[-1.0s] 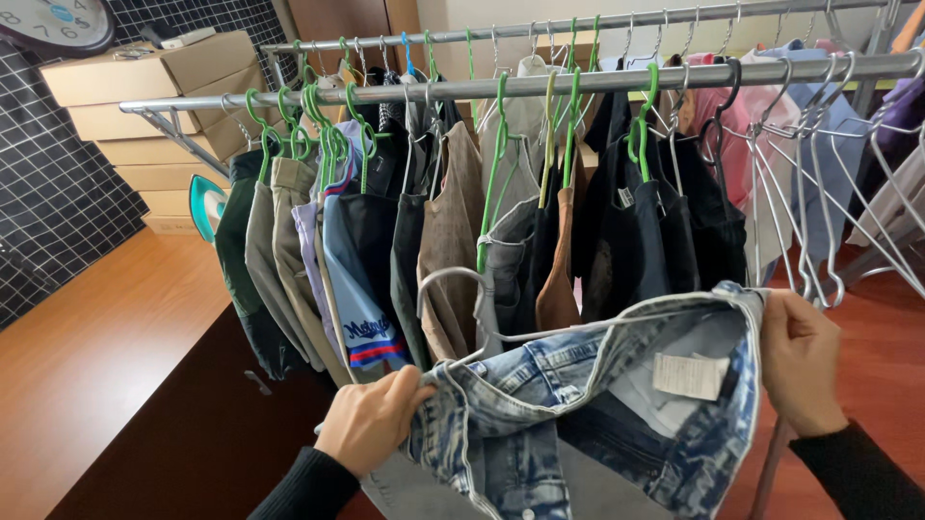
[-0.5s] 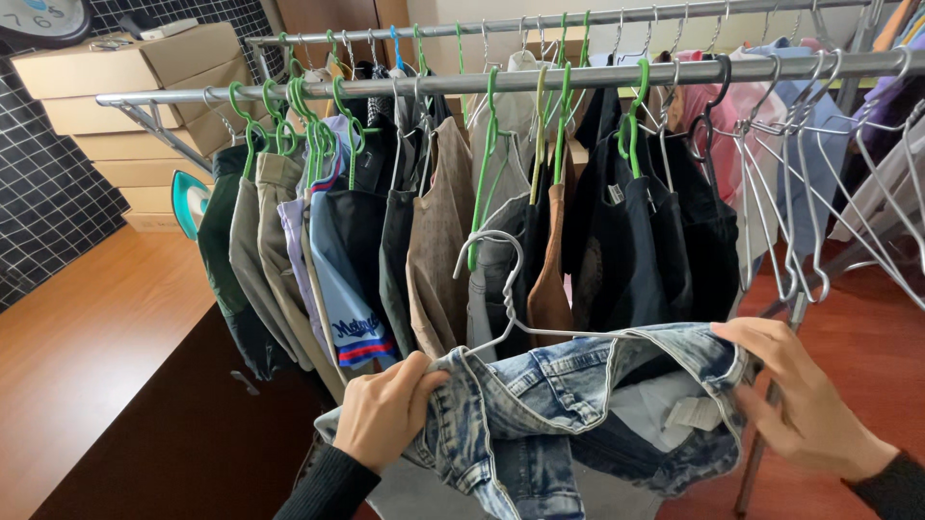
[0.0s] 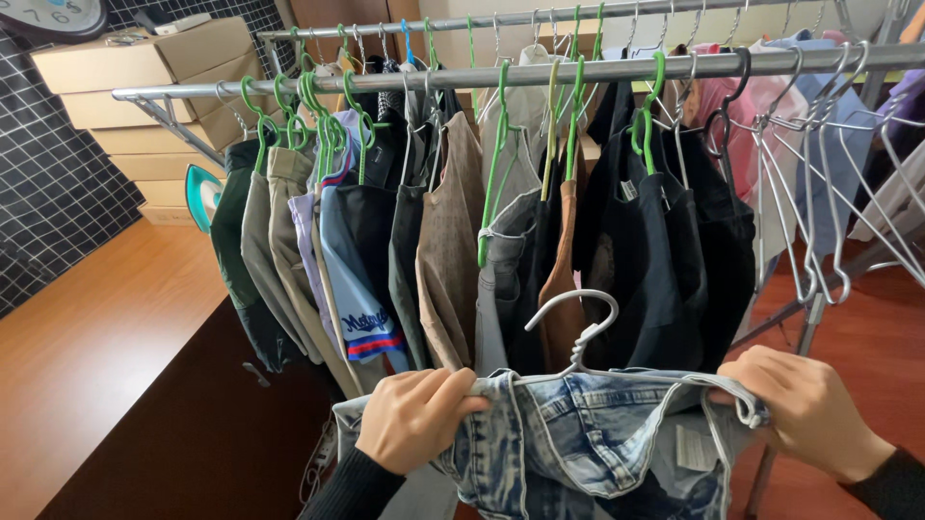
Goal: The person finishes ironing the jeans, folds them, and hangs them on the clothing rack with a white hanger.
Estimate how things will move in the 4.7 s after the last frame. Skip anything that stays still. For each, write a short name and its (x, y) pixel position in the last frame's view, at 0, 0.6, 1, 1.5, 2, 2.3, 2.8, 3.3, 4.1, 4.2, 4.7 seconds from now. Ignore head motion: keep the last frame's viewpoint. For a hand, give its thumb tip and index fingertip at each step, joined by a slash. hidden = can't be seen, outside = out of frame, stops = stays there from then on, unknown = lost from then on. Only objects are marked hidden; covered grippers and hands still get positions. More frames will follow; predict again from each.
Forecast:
light blue denim jeans: (571, 451) (572, 428) (620, 409) (728, 444) (855, 504) outside outside outside (850, 424) (839, 401) (873, 310)
white wire hanger: (575, 364) (576, 343) (628, 330) (772, 377) (854, 448) (883, 427) (894, 403) (905, 395) hidden hidden hidden
bunch of empty wire hangers: (817, 176) (817, 176) (817, 176) (817, 176) (817, 176) (831, 193) (841, 192) (903, 189) outside stops
black top on black hanger: (723, 253) (723, 253) (723, 253) (723, 253) (723, 253) (723, 253) (723, 253) (723, 253) (723, 253) (723, 253) (730, 176)
left hand: (482, 399)/(459, 394) (348, 382)/(358, 365) (424, 341)/(434, 366) (554, 298)/(551, 319) (794, 243)/(770, 207) (806, 253)/(778, 245) (830, 243)/(802, 215) (899, 253)/(872, 215) (879, 232)/(868, 201) (828, 234)/(845, 185) (680, 249)/(685, 195)
right hand: (723, 405)/(723, 381) (756, 371)/(771, 387) (819, 361)/(824, 400) outside outside outside outside outside (906, 435)/outside (889, 413)/(895, 433) outside

